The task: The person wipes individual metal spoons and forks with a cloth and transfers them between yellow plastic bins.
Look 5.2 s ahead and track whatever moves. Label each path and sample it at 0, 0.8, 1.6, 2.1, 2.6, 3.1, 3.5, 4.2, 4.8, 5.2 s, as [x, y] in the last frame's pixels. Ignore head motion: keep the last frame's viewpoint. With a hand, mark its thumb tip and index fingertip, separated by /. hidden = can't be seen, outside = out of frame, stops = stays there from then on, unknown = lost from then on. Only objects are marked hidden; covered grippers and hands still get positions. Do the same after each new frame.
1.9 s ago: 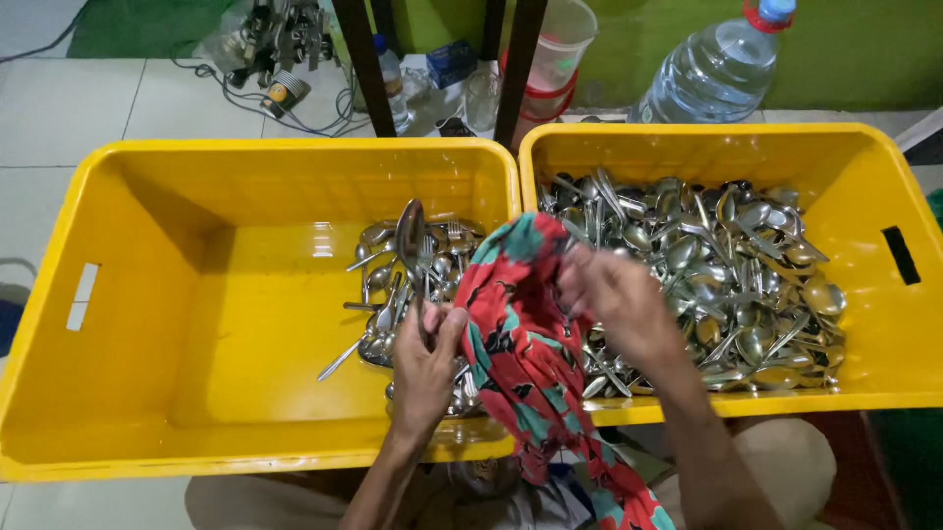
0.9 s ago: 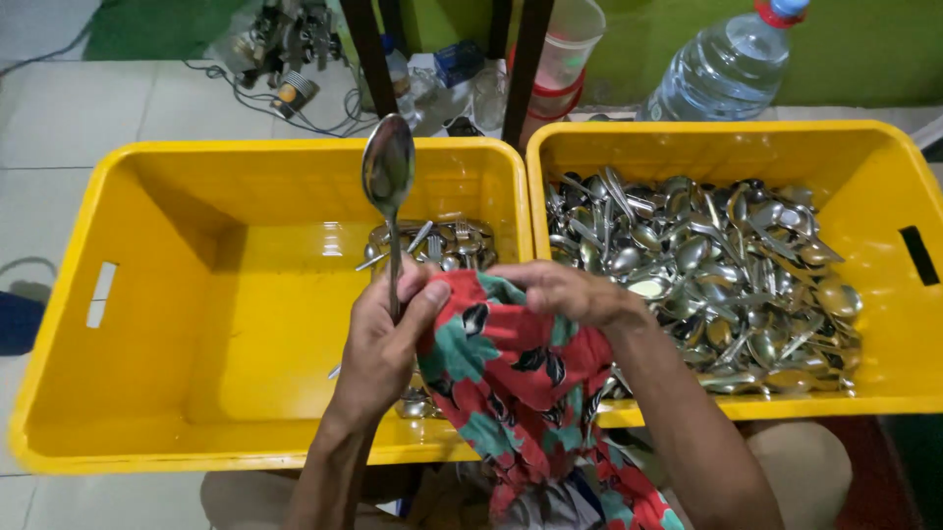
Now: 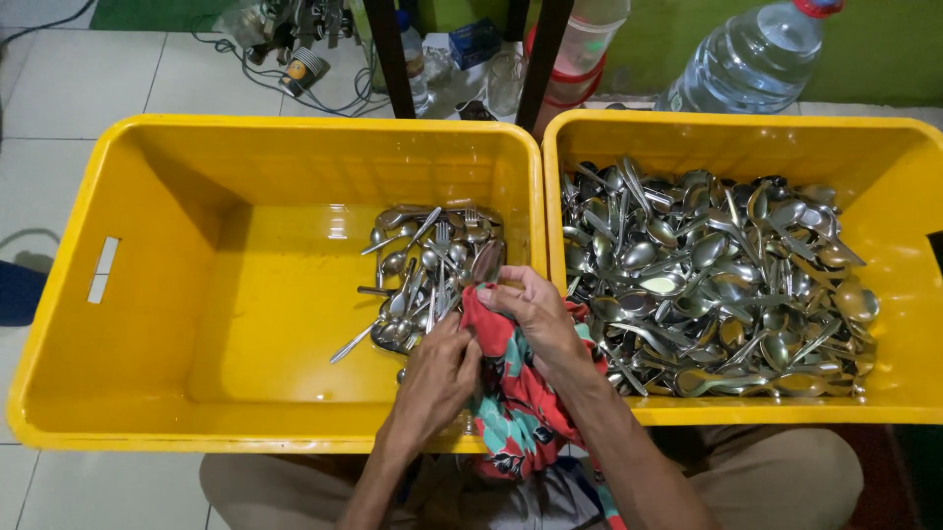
red and teal floral cloth: [519, 390] [523, 392] [502, 379] [536, 339] [497, 369] [528, 390] [521, 391] [527, 384] [543, 331] [546, 332]
metal spoon: [483, 274] [499, 268] [494, 228] [458, 323] [510, 405] [503, 307] [499, 331] [401, 300] [423, 318] [417, 314]
left hand: [475, 342]/[466, 355] [487, 314]/[497, 307] [438, 331]/[459, 331] [432, 336]/[442, 340] [419, 326]/[448, 322] [483, 347]/[469, 379] [442, 333]/[470, 319] [407, 324]/[434, 328] [413, 333]/[421, 366] [405, 343]/[428, 361]
right hand: [486, 294]/[488, 274] [494, 254]/[493, 270] [535, 210]/[525, 206] [476, 378]/[466, 338] [560, 345]/[554, 348] [509, 261]/[512, 271] [509, 245]/[520, 267] [525, 320]/[501, 303] [428, 305]/[433, 292] [446, 279]/[449, 278]

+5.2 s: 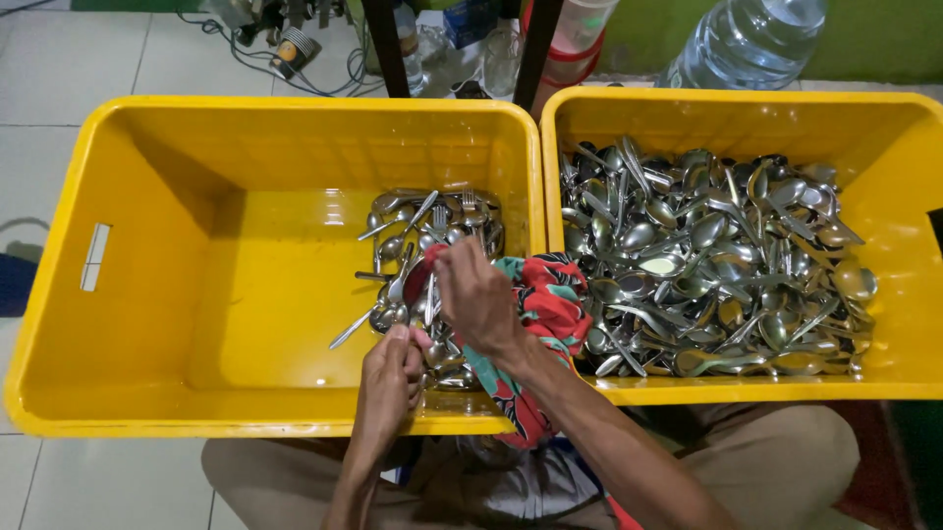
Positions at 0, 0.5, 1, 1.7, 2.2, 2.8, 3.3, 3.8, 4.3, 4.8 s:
red and teal floral cloth: [542, 317] [542, 316] [511, 337] [657, 306] [701, 363] [560, 364] [706, 307] [591, 315] [591, 321] [596, 329]
metal spoon: [411, 302] [380, 305] [443, 275] hidden hidden hidden hidden hidden hidden hidden
left hand: [400, 331]/[424, 349] [381, 334]/[399, 343] [459, 285]/[445, 269] [519, 430]/[539, 384] [443, 453]/[461, 409] [488, 295]/[490, 256] [720, 410]/[690, 346] [429, 302]/[420, 302] [440, 296]/[413, 292] [370, 280]/[373, 281]
right hand: [439, 265]/[443, 264] [437, 271]/[442, 261] [460, 233]/[465, 238] [772, 145]/[768, 165] [883, 171]/[881, 157] [633, 346]/[626, 339] [731, 389]/[718, 304] [484, 177]/[475, 196] [475, 193]/[474, 206] [467, 202]/[468, 207]

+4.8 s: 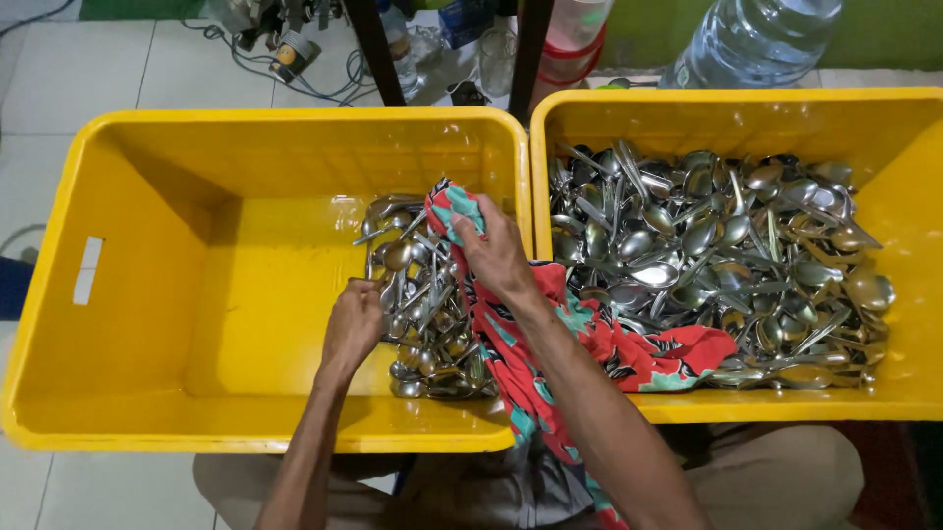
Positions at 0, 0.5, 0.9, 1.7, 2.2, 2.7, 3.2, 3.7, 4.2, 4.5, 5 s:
red and teal floral cloth: [589, 339] [563, 340] [564, 340] [565, 333] [566, 331] [567, 334] [565, 333] [561, 331] [567, 337] [556, 333] [558, 333]
metal spoon: [368, 272] [396, 268] [412, 275] [423, 270] [405, 273] [416, 271] [405, 284] [416, 268] [393, 279] stops
left hand: [370, 292]/[374, 293] [400, 288]/[409, 301] [407, 297]/[414, 306] [412, 293]/[422, 304] [398, 296]/[411, 302] [402, 302]/[414, 314] [394, 304]/[409, 315] [397, 299]/[415, 311] [389, 294]/[402, 315] [394, 292]/[401, 319] [390, 299]/[402, 321]
right hand: [456, 215]/[459, 219] [420, 253]/[420, 237] [424, 246]/[432, 240] [436, 236]/[450, 223] [419, 258]/[422, 248] [437, 241]/[434, 235] [432, 237]/[429, 239] [444, 215]/[450, 212] [454, 223]/[460, 205] [419, 242]/[410, 212] [408, 252]/[396, 222]

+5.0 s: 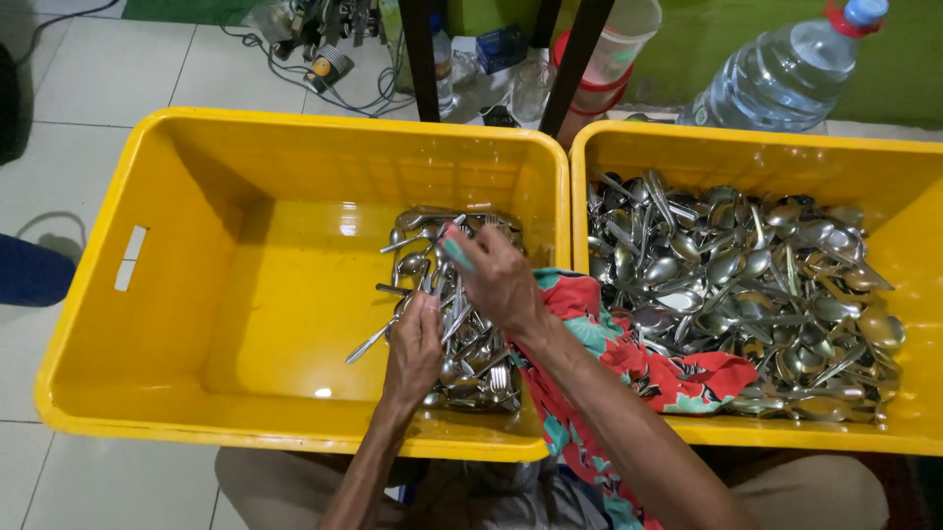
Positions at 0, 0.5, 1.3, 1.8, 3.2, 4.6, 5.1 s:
metal spoon: [436, 277] [436, 278] [428, 281] [459, 288] [426, 266] [432, 275] [428, 269]
left hand: [429, 301]/[438, 323] [434, 302]/[441, 322] [435, 305]/[434, 322] [453, 314]/[449, 326] [403, 249]/[434, 234] [404, 227]/[434, 247] [383, 201]/[406, 225]
right hand: [453, 256]/[446, 226] [451, 263]/[453, 226] [453, 254]/[446, 237] [481, 227]/[481, 230] [436, 280]/[425, 259] [441, 282]/[437, 306] [435, 275]/[451, 309]

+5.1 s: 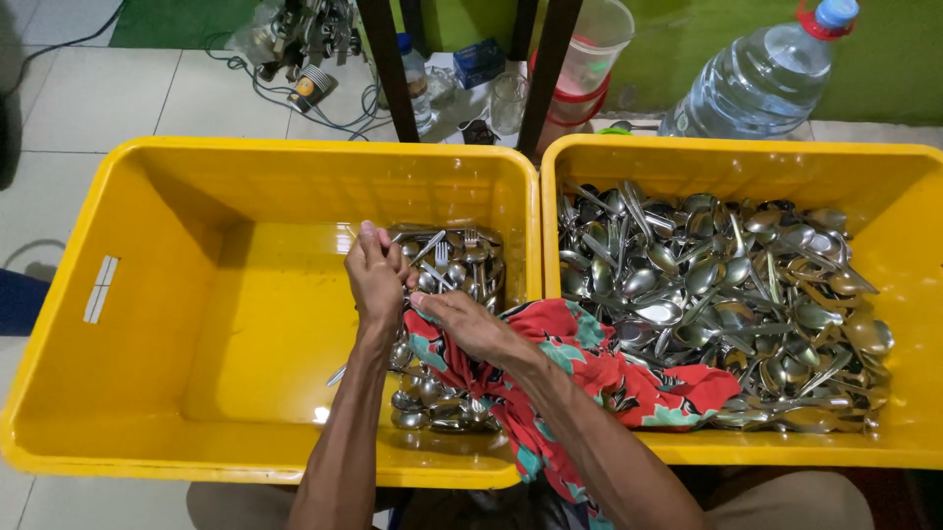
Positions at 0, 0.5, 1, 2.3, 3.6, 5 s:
metal spoon: [408, 290] [388, 290] [431, 243] [429, 282] [410, 289] [445, 291]
left hand: [360, 224]/[385, 247] [332, 219]/[361, 237] [428, 268]/[475, 253] [412, 311]/[436, 322] [406, 307]/[414, 304] [439, 335]/[461, 344]
right hand: [416, 296]/[434, 329] [410, 304]/[419, 339] [462, 264]/[456, 295] [422, 296]/[427, 287] [440, 263]/[435, 248] [467, 250]/[460, 262]

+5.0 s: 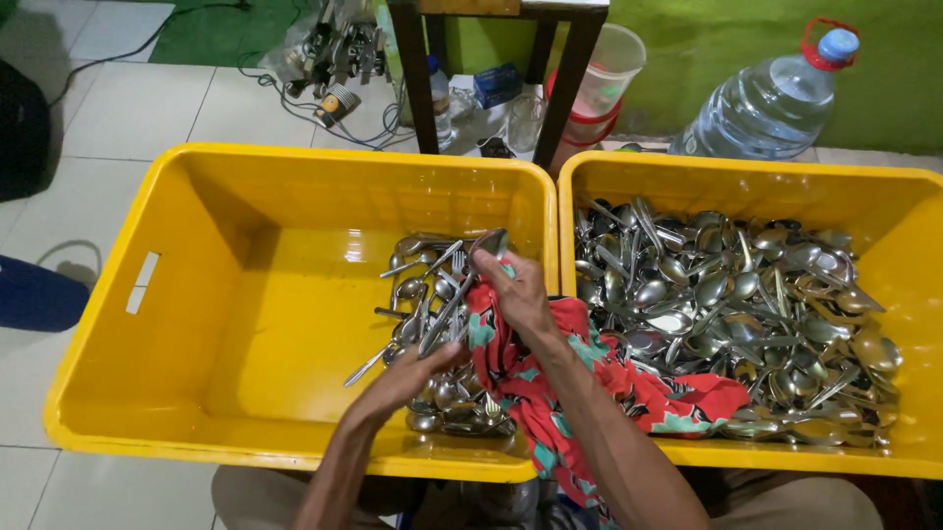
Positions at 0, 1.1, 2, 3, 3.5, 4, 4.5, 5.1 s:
metal spoon: [460, 294] [428, 324] [408, 282] [448, 302] [451, 284] [451, 365] [415, 330] [351, 317]
left hand: [453, 336]/[472, 347] [370, 265]/[412, 260] [409, 281]/[436, 283] [430, 311]/[436, 298] [445, 317]/[445, 290] [426, 280]/[450, 270] [396, 277]/[420, 266] [280, 281]/[308, 276]
right hand: [482, 255]/[474, 267] [456, 288]/[448, 287] [434, 310]/[442, 299] [479, 258]/[479, 253] [462, 266]/[464, 256] [432, 309]/[431, 308] [428, 335]/[423, 330] [421, 345]/[437, 360]

